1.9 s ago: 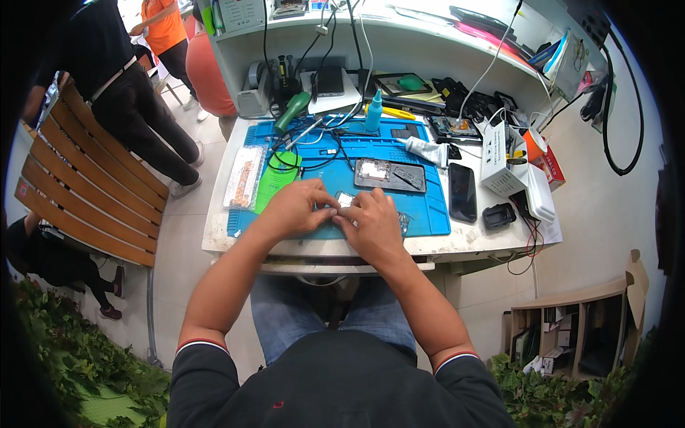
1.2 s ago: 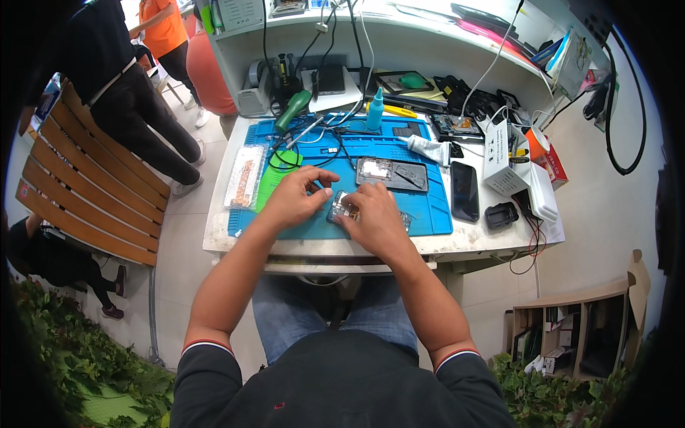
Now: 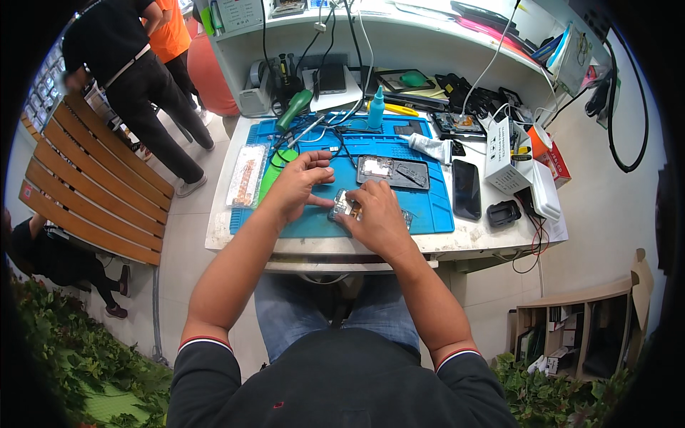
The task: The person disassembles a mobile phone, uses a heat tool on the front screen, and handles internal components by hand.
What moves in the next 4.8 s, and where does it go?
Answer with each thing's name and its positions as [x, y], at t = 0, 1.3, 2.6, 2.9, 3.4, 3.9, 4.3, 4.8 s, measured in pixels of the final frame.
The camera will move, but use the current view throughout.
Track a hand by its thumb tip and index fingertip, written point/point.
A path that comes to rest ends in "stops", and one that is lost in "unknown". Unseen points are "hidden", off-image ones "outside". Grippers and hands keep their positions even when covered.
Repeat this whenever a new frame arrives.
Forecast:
left hand: [332, 169]/[331, 157] [340, 188]/[351, 176] [348, 187]/[367, 180] [338, 185]/[360, 176] [343, 194]/[360, 182] [335, 203]/[335, 197] [336, 204]/[338, 198] [337, 194]/[347, 189]
right hand: [339, 219]/[348, 199] [340, 221]/[347, 214] stops

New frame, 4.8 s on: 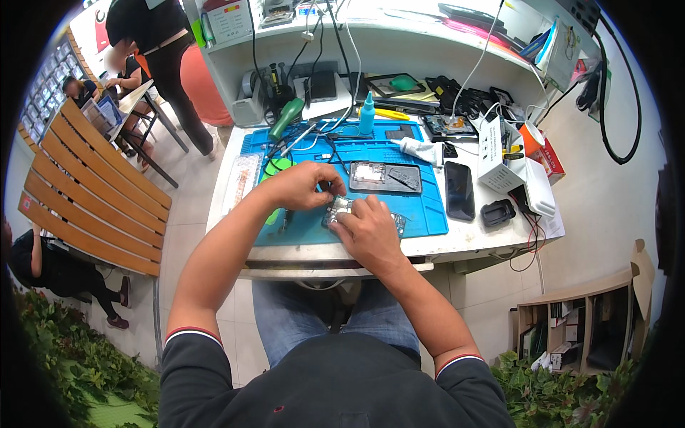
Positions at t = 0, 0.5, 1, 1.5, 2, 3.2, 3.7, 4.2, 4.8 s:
left hand: [330, 201]/[340, 195] [336, 201]/[351, 194] [331, 214]/[355, 201] [337, 212]/[356, 195] [330, 195]/[346, 178] [331, 174]/[345, 156] [366, 166]/[379, 154] [329, 200]/[331, 191] [361, 186]/[361, 184]
right hand: [334, 227]/[341, 222] [334, 228]/[344, 223] [336, 227]/[341, 221] [336, 226]/[342, 214] [335, 222]/[340, 203] [316, 272]/[324, 221] outside [397, 236]/[399, 214] [379, 247]/[391, 202]

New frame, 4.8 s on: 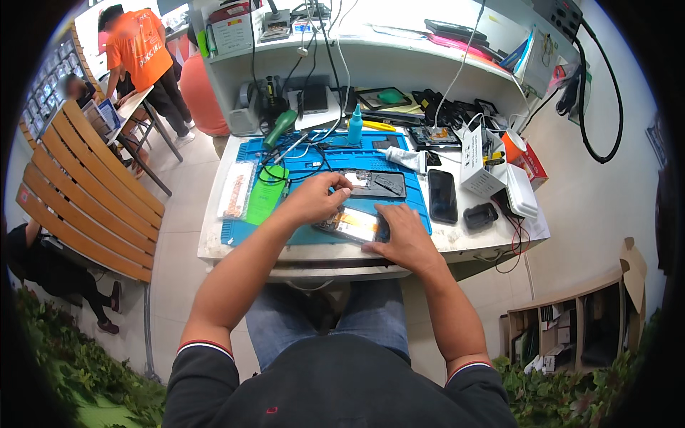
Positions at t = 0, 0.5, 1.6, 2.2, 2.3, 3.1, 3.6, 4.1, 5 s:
opened smartphone with black screen: [351, 225] [354, 221] [337, 182] [339, 197] [342, 198] [334, 221] [340, 222] [333, 219] [331, 219]
left hand: [348, 191]/[348, 189] [353, 214]/[354, 188] [330, 213]/[314, 171] [336, 224]/[331, 186] [335, 226]/[333, 190] [326, 238]/[332, 217] [325, 217]/[336, 205] [321, 212]/[329, 205] [319, 210]/[329, 200]
right hand: [365, 249]/[377, 206] [365, 245]/[372, 209] [337, 193]/[326, 191] [345, 205]/[337, 207] [346, 208]/[337, 209] [346, 224]/[338, 220] [351, 213]/[348, 201] [356, 241]/[355, 200] [387, 205]/[392, 207]

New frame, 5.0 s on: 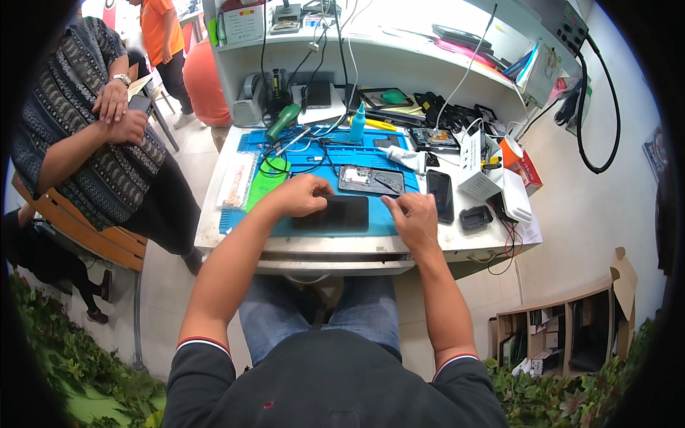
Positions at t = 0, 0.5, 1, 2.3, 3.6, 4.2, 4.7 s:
black hot air gun with hose: hidden hidden hidden [599, 44] [620, 120] [329, 125] [303, 138]
left hand: [320, 204]/[330, 195] [313, 216]/[328, 193] [300, 234]/[312, 179] [293, 233]/[283, 221] [280, 229]/[273, 219] [355, 171]/[345, 151] [319, 145]/[307, 141]
right hand: [387, 204]/[392, 206] [363, 234]/[364, 200] [364, 230]/[366, 197] [556, 99]/[549, 99] [643, 128]/[627, 107] [357, 86]/[360, 82] [370, 237]/[371, 202]

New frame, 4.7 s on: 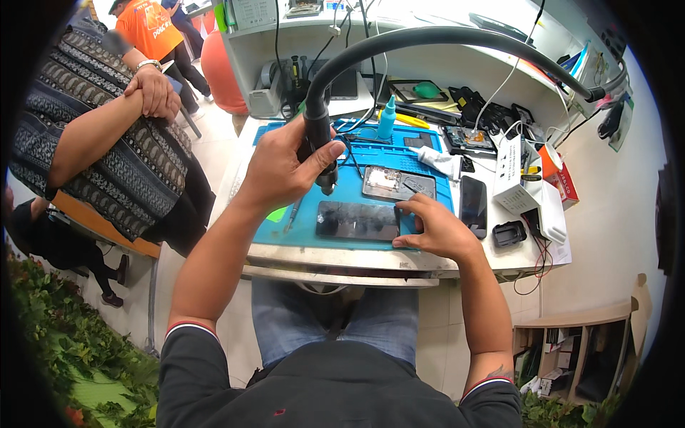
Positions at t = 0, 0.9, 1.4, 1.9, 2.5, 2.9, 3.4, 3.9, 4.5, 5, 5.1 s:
black hot air gun with hose: [320, 144] [404, 158] [420, 186] [329, 175] [405, 159] [408, 185] [326, 161] [403, 159] [391, 188] [325, 173] [324, 161]
left hand: [341, 149]/[328, 143] [404, 156]/[392, 149] [416, 189]/[403, 179] [345, 177]/[330, 170] [411, 161]/[396, 154] [411, 187]/[397, 176] [340, 159]/[327, 155] [410, 159]/[395, 152] [396, 190]/[384, 179] [342, 167]/[325, 164] [339, 158]/[324, 156]
right hand: [395, 248]/[398, 209] [389, 263]/[410, 192] [390, 260]/[404, 199] [395, 247]/[398, 210] [394, 256]/[402, 208] [393, 255]/[399, 209] [393, 247]/[399, 210] [393, 256]/[401, 202] [395, 248]/[397, 207] stops

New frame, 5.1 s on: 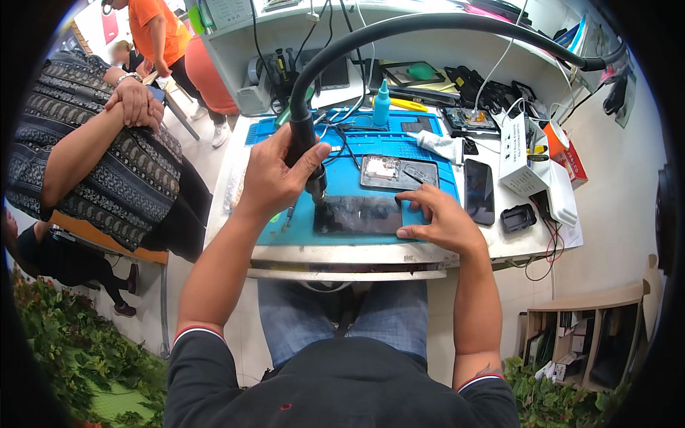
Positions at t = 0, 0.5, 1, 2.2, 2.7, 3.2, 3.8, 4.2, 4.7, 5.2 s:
black hot air gun with hose: [308, 154] [307, 165] [303, 180] [304, 178] [322, 155] [385, 148] [401, 154] [403, 166] [399, 168] [397, 165]
left hand: [328, 149]/[312, 149] [325, 157]/[313, 151] [324, 174]/[311, 168] [325, 176]/[311, 168] [341, 147]/[329, 142] [400, 141]/[389, 135] [416, 150]/[404, 142] [419, 162]/[407, 154] [419, 167]/[405, 157] [417, 168]/[404, 157]
right hand: [399, 238]/[399, 200] [398, 238]/[398, 200] [398, 236]/[399, 200] [395, 235]/[399, 200] [392, 236]/[398, 199] [391, 244]/[401, 189] [392, 247]/[402, 181] stops

